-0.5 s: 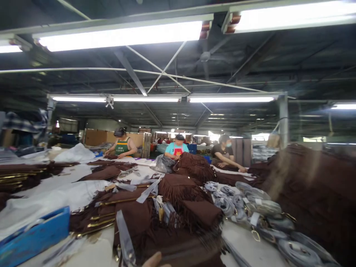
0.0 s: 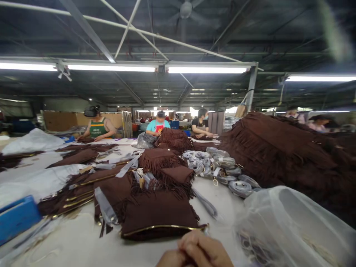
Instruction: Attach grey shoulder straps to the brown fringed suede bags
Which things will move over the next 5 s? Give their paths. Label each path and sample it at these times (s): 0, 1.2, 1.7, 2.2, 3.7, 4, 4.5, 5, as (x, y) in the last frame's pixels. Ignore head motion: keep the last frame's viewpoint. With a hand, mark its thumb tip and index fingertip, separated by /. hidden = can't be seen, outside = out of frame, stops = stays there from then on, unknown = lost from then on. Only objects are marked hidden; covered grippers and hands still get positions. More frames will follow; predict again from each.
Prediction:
brown fringed suede bag with gold zipper: (160, 217) (167, 207) (166, 207) (165, 205) (165, 205) (165, 205) (165, 205) (159, 224)
coiled grey shoulder strap with gold clasp: hidden (225, 172) (220, 173) (172, 186) (157, 202) (156, 218) (162, 256) (163, 265)
left hand: (184, 265)/(189, 244) (146, 209)/(144, 213) unknown
right hand: (194, 231)/(191, 245) (193, 190)/(189, 194) (204, 167)/(205, 171) (194, 162)/(196, 167) (161, 195)/(160, 182) (164, 184)/(160, 185) (161, 200)/(162, 208) (153, 258)/(153, 261)

